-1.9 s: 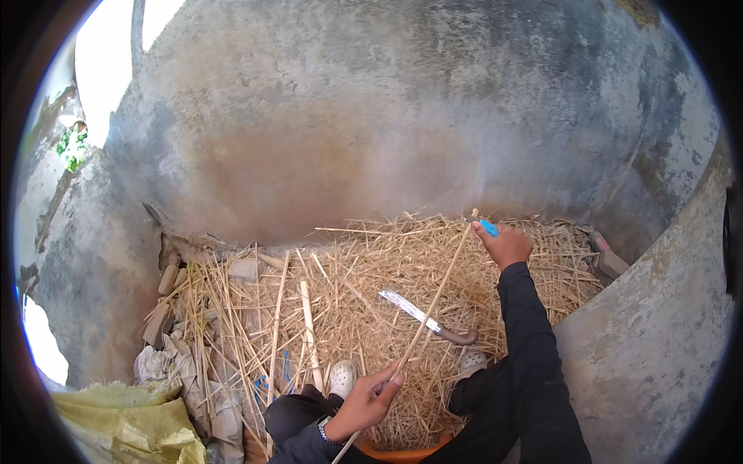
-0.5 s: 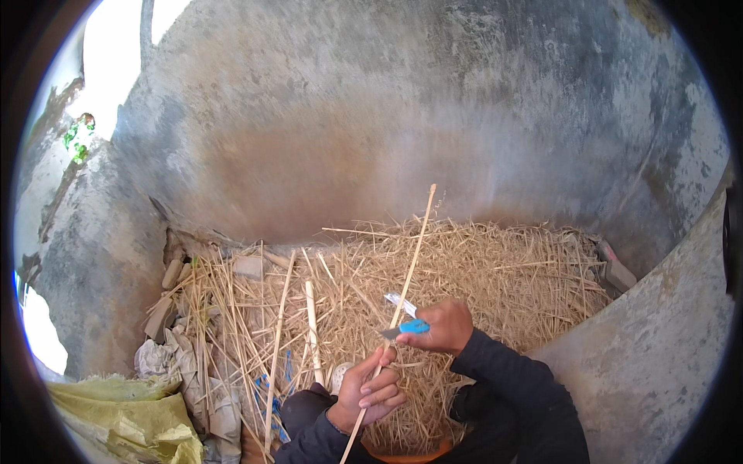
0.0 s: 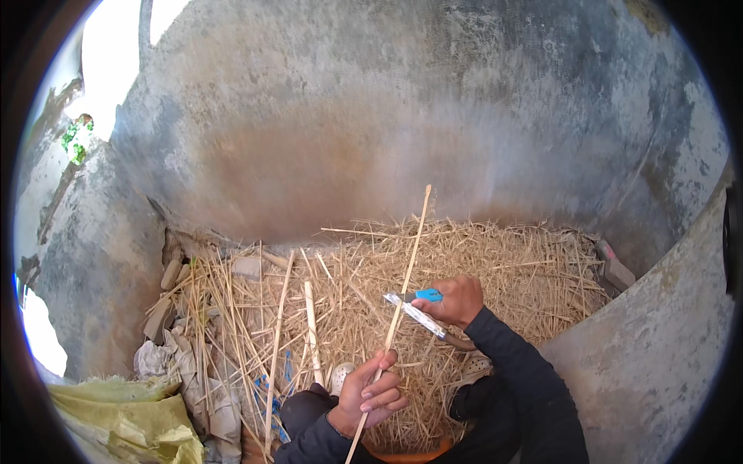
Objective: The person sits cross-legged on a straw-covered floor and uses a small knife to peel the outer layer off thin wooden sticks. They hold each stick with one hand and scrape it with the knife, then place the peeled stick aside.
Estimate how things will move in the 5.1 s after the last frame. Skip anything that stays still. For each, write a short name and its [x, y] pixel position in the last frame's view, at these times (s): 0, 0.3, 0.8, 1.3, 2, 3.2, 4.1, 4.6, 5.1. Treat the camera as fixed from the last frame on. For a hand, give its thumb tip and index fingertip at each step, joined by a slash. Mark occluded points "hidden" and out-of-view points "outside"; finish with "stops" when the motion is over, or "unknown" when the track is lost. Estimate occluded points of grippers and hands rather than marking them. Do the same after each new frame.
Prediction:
long thin pale wooden stick: [395, 322] [413, 324] [432, 333] [380, 310] [384, 316] [438, 359] [396, 349] [426, 308] [423, 317]
small blue utility knife: [426, 296] [461, 250] [522, 245] [402, 340] [410, 315] [481, 243] [476, 258] [454, 278] [432, 315]
left hand: [381, 354]/[383, 367] [393, 372]/[393, 387] [395, 386]/[397, 402] [369, 358]/[378, 375] [375, 362]/[381, 381] [414, 419]/[418, 435] [382, 403]/[387, 417] [415, 340]/[417, 358] [411, 363]/[417, 380]
right hand: [410, 306]/[441, 300] [444, 251]/[467, 264] [510, 234]/[525, 259] [390, 357]/[422, 341] [394, 327]/[426, 320] [469, 243]/[489, 249] [459, 253]/[477, 274] [437, 290]/[454, 290] [419, 328]/[441, 318]

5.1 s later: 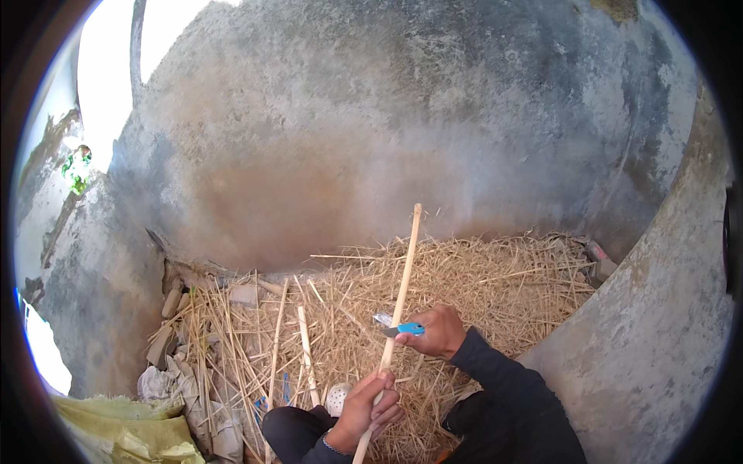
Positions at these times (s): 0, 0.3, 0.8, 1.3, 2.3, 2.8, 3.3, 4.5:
long thin pale wooden stick: [394, 331] [400, 337] [411, 359] [404, 378] [382, 352] [381, 364] [384, 363] [414, 366]
small blue utility knife: [407, 329] [422, 314] [449, 272] [450, 262] [405, 338] [398, 342] [402, 341] [457, 274]
left hand: [385, 373]/[391, 388] [386, 386]/[395, 400] [398, 414]/[401, 428] [393, 428]/[400, 439] [378, 403]/[387, 390] [373, 415]/[385, 400] [378, 419]/[389, 402] [392, 438]/[391, 421]
right hand: [394, 342]/[418, 332] [408, 325]/[431, 313] [435, 277]/[459, 279] [450, 254]/[471, 269] [392, 353]/[419, 339] [389, 351]/[403, 340] [389, 354]/[412, 344] [441, 274]/[459, 288]

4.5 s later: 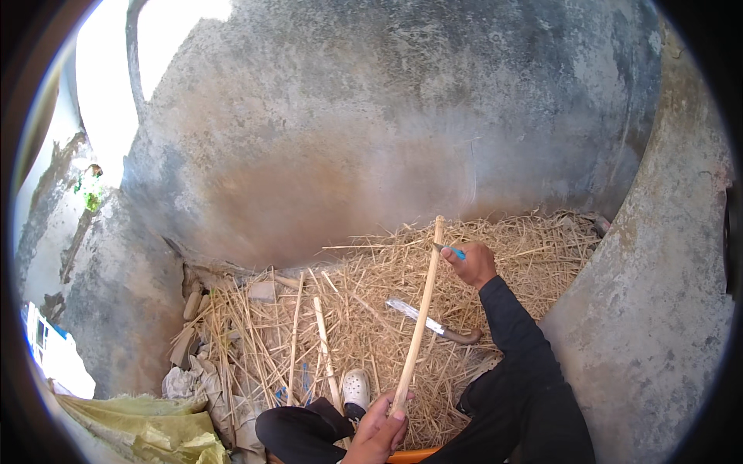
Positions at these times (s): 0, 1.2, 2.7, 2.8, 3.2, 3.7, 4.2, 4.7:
long thin pale wooden stick: [416, 342] [373, 333] [378, 324] [377, 324] [382, 328] [404, 343] [397, 360] [367, 350]
small blue utility knife: [456, 253] [396, 322] [397, 332] [396, 333] [408, 311] [444, 254] [445, 256] [423, 286]
left hand: [395, 413]/[395, 397] [367, 387]/[376, 378] [376, 397]/[376, 383] [375, 397]/[375, 383] [382, 396]/[381, 381] [389, 417]/[387, 401] [381, 429]/[390, 417] [367, 410]/[370, 399]
right hand: [440, 254]/[461, 267] [383, 329]/[406, 327] [386, 342]/[414, 328] [385, 346]/[414, 331] [396, 323]/[426, 309] [429, 260]/[457, 267] [433, 263]/[460, 258] [411, 286]/[431, 309]

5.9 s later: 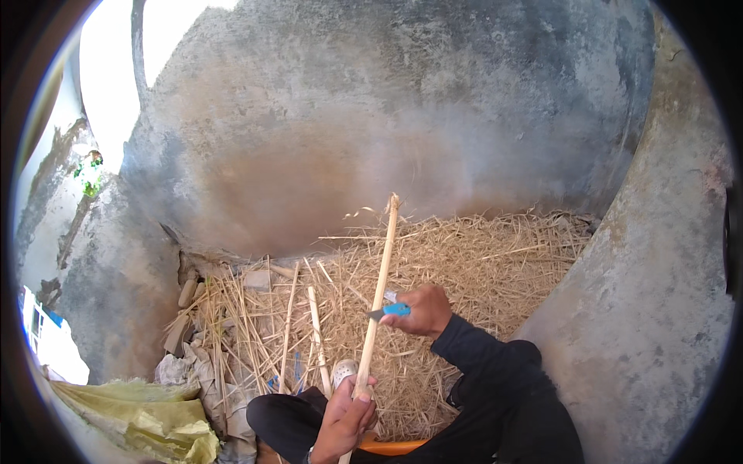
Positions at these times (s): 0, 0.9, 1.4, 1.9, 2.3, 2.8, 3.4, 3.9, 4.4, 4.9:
long thin pale wooden stick: [373, 327] [375, 324] [374, 325] [404, 347] [371, 330] [383, 333] [387, 334] [381, 334] [372, 328] [379, 332]
small blue utility knife: [395, 310] [404, 303] [401, 303] [455, 236] [393, 319] [416, 272] [423, 261] [430, 262] [398, 302] [407, 285]
left hand: [371, 395]/[376, 384] [370, 390]/[374, 380] [370, 399]/[375, 388] [386, 417]/[389, 406] [371, 394]/[370, 381] [375, 400]/[375, 387] [382, 407]/[384, 395] [374, 404]/[376, 391] [372, 397]/[371, 380] [373, 406]/[365, 381]
right hand: [384, 311]/[409, 306] [387, 319]/[414, 306] [389, 304]/[417, 302] [437, 238]/[457, 253] [382, 327]/[410, 315] [396, 287]/[421, 289] [411, 266]/[435, 274] [412, 269]/[438, 279] [383, 310]/[412, 299] [392, 300]/[422, 293]

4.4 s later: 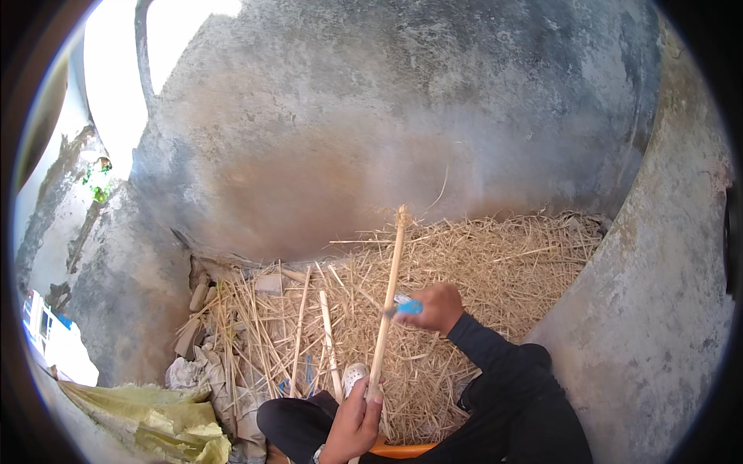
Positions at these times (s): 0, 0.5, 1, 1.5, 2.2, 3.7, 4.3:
long thin pale wooden stick: [382, 334] [389, 338] [410, 348] [377, 339] [382, 336] [399, 330] [401, 331]
small blue utility knife: [407, 307] [417, 291] [458, 240] [406, 311] [409, 301] [425, 286] [450, 266]
left hand: [381, 402]/[381, 385] [382, 411]/[375, 386] [396, 422]/[388, 398] [374, 400]/[375, 385] [376, 404]/[372, 383] [393, 414]/[383, 388] [388, 407]/[386, 385]
right hand: [393, 316]/[422, 304] [402, 306]/[431, 298] [441, 244]/[465, 254] [395, 318]/[422, 318] [396, 311]/[425, 306] [412, 291]/[441, 286] [429, 268]/[449, 282]

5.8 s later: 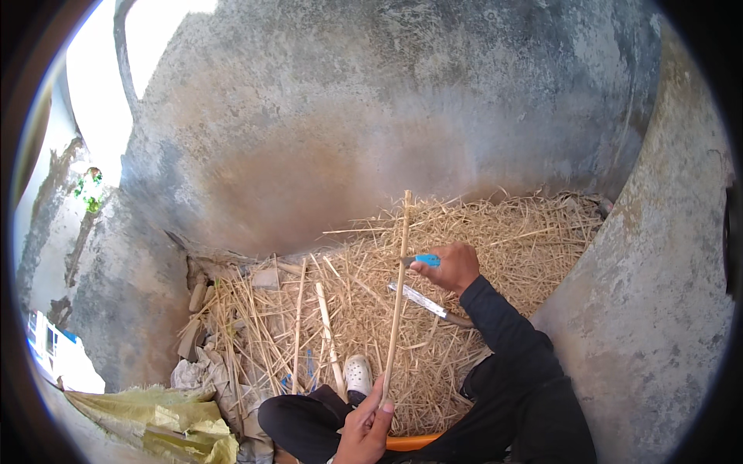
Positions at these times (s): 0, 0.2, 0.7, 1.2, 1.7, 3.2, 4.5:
long thin pale wooden stick: [395, 327] [405, 332] [376, 320] [421, 341] [389, 322] [374, 317] [412, 333]
small blue utility knife: [425, 260] [439, 236] [396, 318] [463, 226] [412, 281] [399, 299] [454, 237]
left hand: [390, 408]/[385, 384] [399, 414]/[395, 387] [371, 392]/[373, 364] [399, 410]/[402, 383] [382, 408]/[383, 383] [370, 402]/[378, 395] [393, 424]/[399, 402]
right hand: [411, 267]/[440, 266] [428, 235]/[454, 246] [389, 331]/[416, 312] [434, 236]/[461, 254] [399, 288]/[421, 283] [388, 309]/[412, 304] [431, 235]/[456, 253]

